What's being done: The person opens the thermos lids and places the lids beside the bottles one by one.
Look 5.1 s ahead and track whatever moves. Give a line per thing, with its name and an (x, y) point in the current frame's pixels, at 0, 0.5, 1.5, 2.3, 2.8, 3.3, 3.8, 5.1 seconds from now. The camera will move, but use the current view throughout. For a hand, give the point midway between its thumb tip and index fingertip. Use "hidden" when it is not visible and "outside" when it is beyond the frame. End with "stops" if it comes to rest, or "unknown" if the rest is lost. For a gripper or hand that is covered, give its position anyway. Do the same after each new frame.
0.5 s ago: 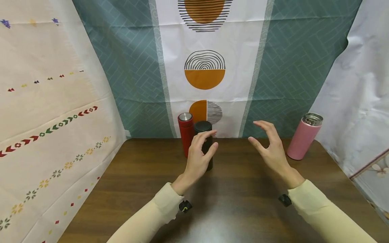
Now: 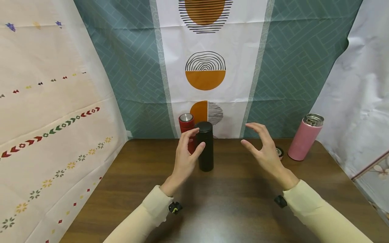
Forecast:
black thermos bottle: (206, 153) (206, 153) (206, 153) (206, 153) (205, 152) (206, 152) (215, 159) (221, 176)
black thermos lid: (204, 129) (204, 129) (204, 129) (204, 129) (204, 129) (205, 128) (215, 134) (223, 151)
left hand: (201, 137) (194, 137) (195, 137) (201, 138) (204, 140) (206, 141) (216, 147) (225, 164)
right hand: (242, 134) (237, 137) (227, 135) (224, 129) (219, 129) (219, 128) (218, 133) (217, 152)

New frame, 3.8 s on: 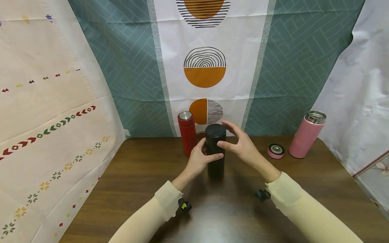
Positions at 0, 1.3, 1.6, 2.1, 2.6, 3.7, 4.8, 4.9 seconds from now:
black thermos bottle: (216, 159) (222, 177) stops
black thermos lid: (216, 133) (224, 152) stops
left hand: (216, 146) (226, 164) stops
right hand: (218, 132) (218, 151) stops

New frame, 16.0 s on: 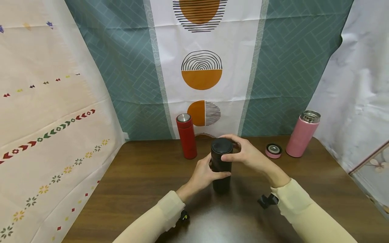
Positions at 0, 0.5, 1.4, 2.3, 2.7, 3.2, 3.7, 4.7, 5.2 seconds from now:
black thermos lid: (222, 147) (222, 147) (222, 148) (222, 148) (222, 147) (222, 147) (222, 147) (223, 142) (229, 140)
right hand: (218, 149) (218, 149) (219, 148) (218, 149) (218, 148) (218, 148) (217, 148) (218, 145) (223, 141)

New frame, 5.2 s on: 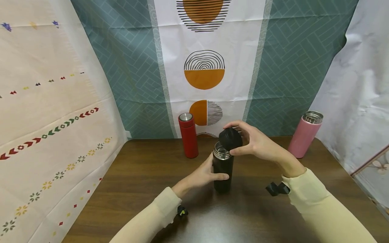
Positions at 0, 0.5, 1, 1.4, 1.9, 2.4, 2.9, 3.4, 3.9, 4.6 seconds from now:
black thermos bottle: (222, 171) (217, 168) (205, 163) (193, 155) (182, 151) (161, 143) (152, 140) (148, 141) (148, 144) (149, 145)
black thermos lid: (230, 139) (233, 137) (233, 138) (227, 140) (222, 142) (201, 144) (178, 152) (166, 152) (166, 155) (167, 158)
left hand: (225, 160) (217, 157) (204, 153) (193, 148) (181, 143) (157, 136) (147, 133) (143, 133) (143, 137) (144, 139)
right hand: (225, 140) (227, 138) (230, 139) (224, 139) (219, 142) (198, 145) (174, 152) (163, 152) (164, 156) (164, 158)

